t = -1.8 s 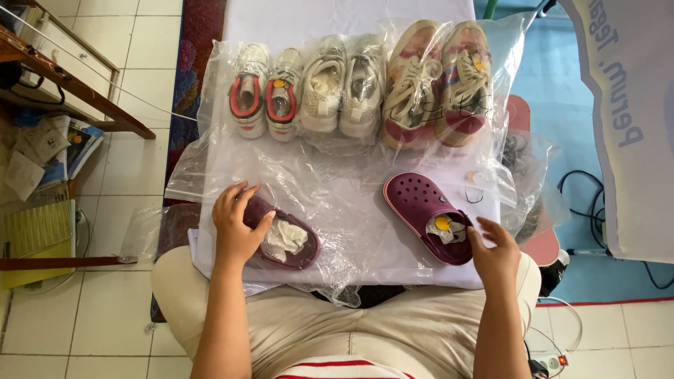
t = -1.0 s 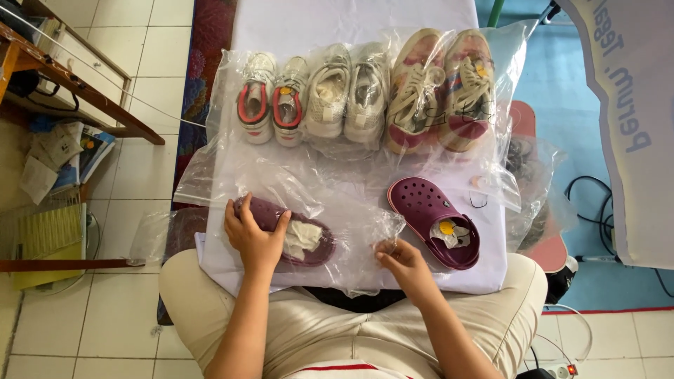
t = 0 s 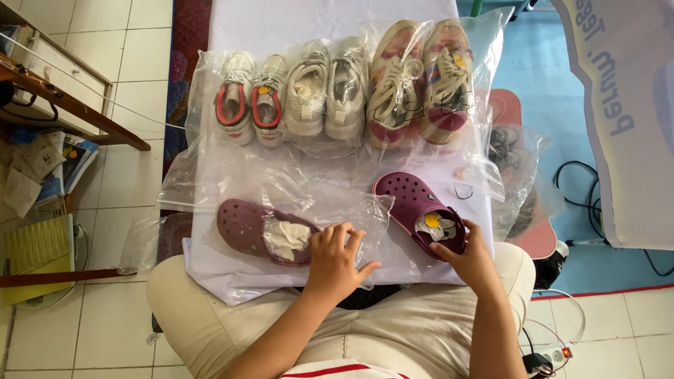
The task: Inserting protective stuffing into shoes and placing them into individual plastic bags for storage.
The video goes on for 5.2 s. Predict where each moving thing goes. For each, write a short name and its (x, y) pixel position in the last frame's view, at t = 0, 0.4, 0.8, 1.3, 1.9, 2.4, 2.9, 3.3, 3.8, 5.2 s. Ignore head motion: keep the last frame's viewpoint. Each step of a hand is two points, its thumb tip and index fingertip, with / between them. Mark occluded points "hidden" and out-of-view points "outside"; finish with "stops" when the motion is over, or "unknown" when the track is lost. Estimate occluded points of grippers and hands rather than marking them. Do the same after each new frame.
purple clog with paper stuffing and yellow sticker: (420, 215) (418, 214) (434, 218) (430, 247) (363, 223) (364, 241) (361, 238) (357, 233) (366, 231) (340, 231)
left hand: (373, 262)/(361, 236) (355, 248)/(352, 246) (343, 239)/(341, 238) (344, 238)/(343, 238) (364, 247)/(362, 247) (388, 257)/(375, 237) (380, 251)/(381, 247) (385, 248)/(385, 243) (388, 239)/(388, 232) (400, 245)/(396, 243)
right hand: (428, 248)/(463, 221) (425, 272)/(460, 205) (442, 257)/(470, 211) (467, 283)/(478, 230) (389, 264)/(404, 229) (392, 281)/(407, 243) (388, 279)/(405, 249) (383, 274)/(401, 252) (385, 274)/(405, 255) (365, 265)/(382, 239)

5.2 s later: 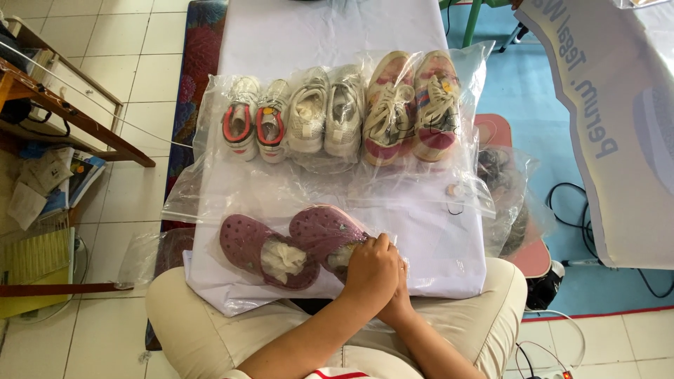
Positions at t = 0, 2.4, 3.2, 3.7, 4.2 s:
purple clog with paper stuffing and yellow sticker: (337, 242) (338, 228) (337, 231) (341, 224) (348, 224)
purple clog with paper stuffing: (269, 252) (287, 244) (283, 245) (289, 235) (296, 235)
clear plastic zip bag: (307, 245) (318, 237) (317, 241) (322, 234) (330, 237)
left hand: (394, 256)/(391, 254) (405, 249)/(400, 251) (407, 258)/(407, 255) (408, 258)/(406, 252) (252, 214)/(244, 202)
right hand: (361, 275)/(377, 250) (385, 276)/(400, 248) (392, 268)/(395, 246) (389, 263)/(394, 236) (398, 256)/(402, 266)

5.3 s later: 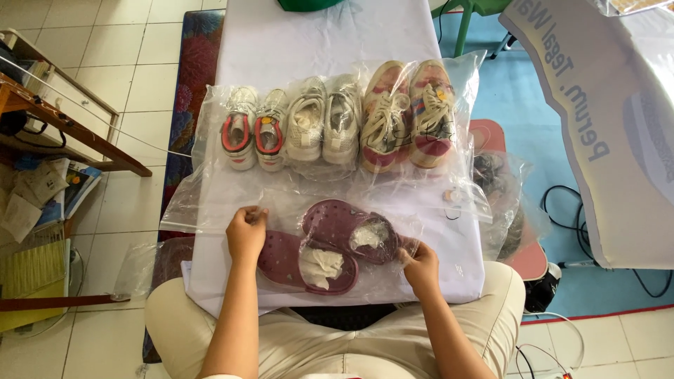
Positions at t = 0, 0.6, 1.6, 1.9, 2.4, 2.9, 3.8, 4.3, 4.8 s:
purple clog with paper stuffing and yellow sticker: (351, 232) (345, 236) (345, 234) (348, 233) (350, 234) (349, 231) (339, 231) (335, 231) (340, 224)
purple clog with paper stuffing: (305, 264) (300, 269) (298, 264) (302, 259) (304, 261) (310, 267) (298, 268) (297, 260) (300, 249)
clear plastic zip bag: (333, 249) (325, 252) (326, 247) (331, 247) (334, 247) (334, 246) (324, 244) (322, 244) (323, 236)
left hand: (266, 213)/(257, 211) (419, 249)/(405, 226) (416, 236)/(409, 249) (399, 232)/(395, 217) (256, 217)/(254, 215) (259, 231)/(266, 235) (393, 231)/(392, 237) (398, 253)/(406, 258) (405, 247)/(408, 242)
right hand: (399, 252)/(399, 245) (407, 256)/(405, 247) (404, 265)/(406, 262) (401, 256)/(402, 244) (394, 251)/(398, 234) (394, 250)/(395, 232) (389, 257)/(390, 236) (389, 262)/(393, 257) (389, 250)/(393, 240)

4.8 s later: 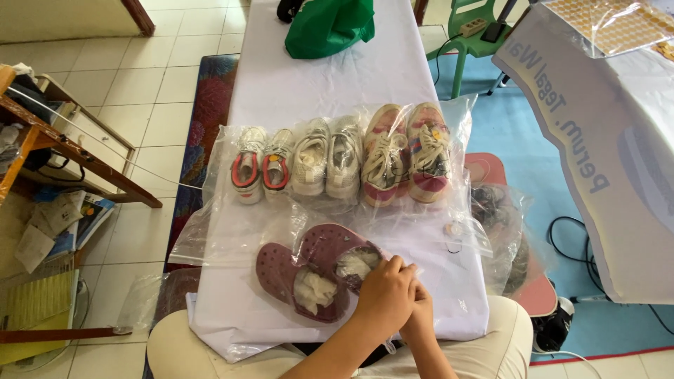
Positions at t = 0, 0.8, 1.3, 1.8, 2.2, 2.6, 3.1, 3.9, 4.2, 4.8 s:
purple clog with paper stuffing and yellow sticker: (341, 257) (349, 258) (348, 256) (343, 255) (339, 258) (329, 273) (335, 264) (345, 264) stops
purple clog with paper stuffing: (301, 282) (304, 282) (310, 287) (302, 286) (303, 288) (296, 310) (298, 295) (305, 296) stops
clear plastic zip bag: (324, 270) (333, 273) (334, 271) (328, 270) (328, 273) (320, 286) (323, 278) (334, 280) stops
left hand: (405, 281)/(407, 276) (258, 265)/(256, 259) (266, 269)/(265, 271) (405, 282)/(385, 249) (400, 276)/(397, 271) (380, 285)/(375, 286) (382, 291)/(388, 292) (280, 249)/(262, 237) (275, 248)/(266, 250) (269, 248)/(256, 237)
right hand: (390, 283)/(394, 273) (378, 295)/(394, 265) (378, 288)/(393, 260) (376, 296)/(391, 268) (379, 341)/(390, 315) (404, 315)/(410, 297) (376, 300)/(381, 284) (375, 294)/(387, 263) (380, 295)/(387, 266) (380, 289)/(389, 269)

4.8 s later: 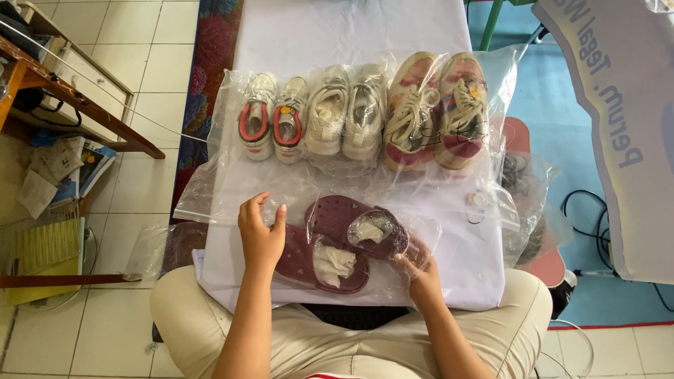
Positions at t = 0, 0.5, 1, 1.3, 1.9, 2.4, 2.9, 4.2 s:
left hand: (281, 208)/(267, 196) (293, 213)/(269, 196) (292, 213)/(267, 194) (293, 213)/(269, 194) (282, 214)/(266, 196) (262, 228)/(263, 216) (260, 231)/(269, 228) (261, 234)/(268, 232)
right hand: (396, 257)/(405, 236) (405, 246)/(410, 237) (402, 250)/(410, 240) (393, 247)/(402, 227) (389, 257)/(403, 241) (403, 247)/(411, 237) stops

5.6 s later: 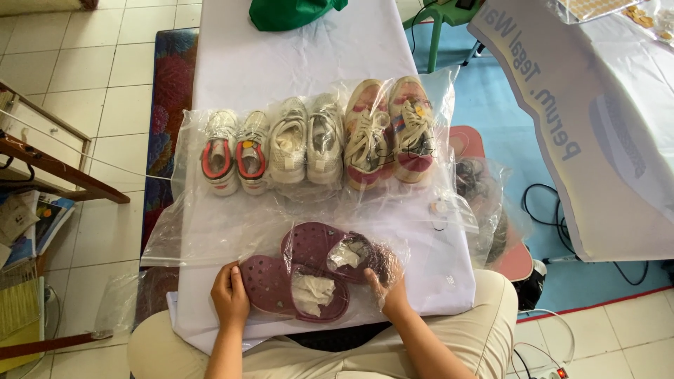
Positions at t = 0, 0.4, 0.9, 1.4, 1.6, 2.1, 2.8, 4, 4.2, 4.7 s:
left hand: (234, 271)/(242, 266) (233, 272)/(241, 266) (233, 271)/(242, 267) (233, 271)/(242, 267) (233, 271)/(242, 267) (233, 272)/(241, 268) (234, 271)/(242, 267) (233, 263)/(241, 258) (241, 257)/(243, 255) (248, 251)/(250, 250)
right hand: (398, 255)/(366, 258) (398, 272)/(384, 270) (370, 269)/(378, 249) (371, 269)/(380, 249) (369, 268)/(379, 248) (369, 270)/(383, 251) (370, 269)/(388, 253) (375, 267)/(380, 251) (375, 266)/(375, 253) (383, 270)/(389, 257)

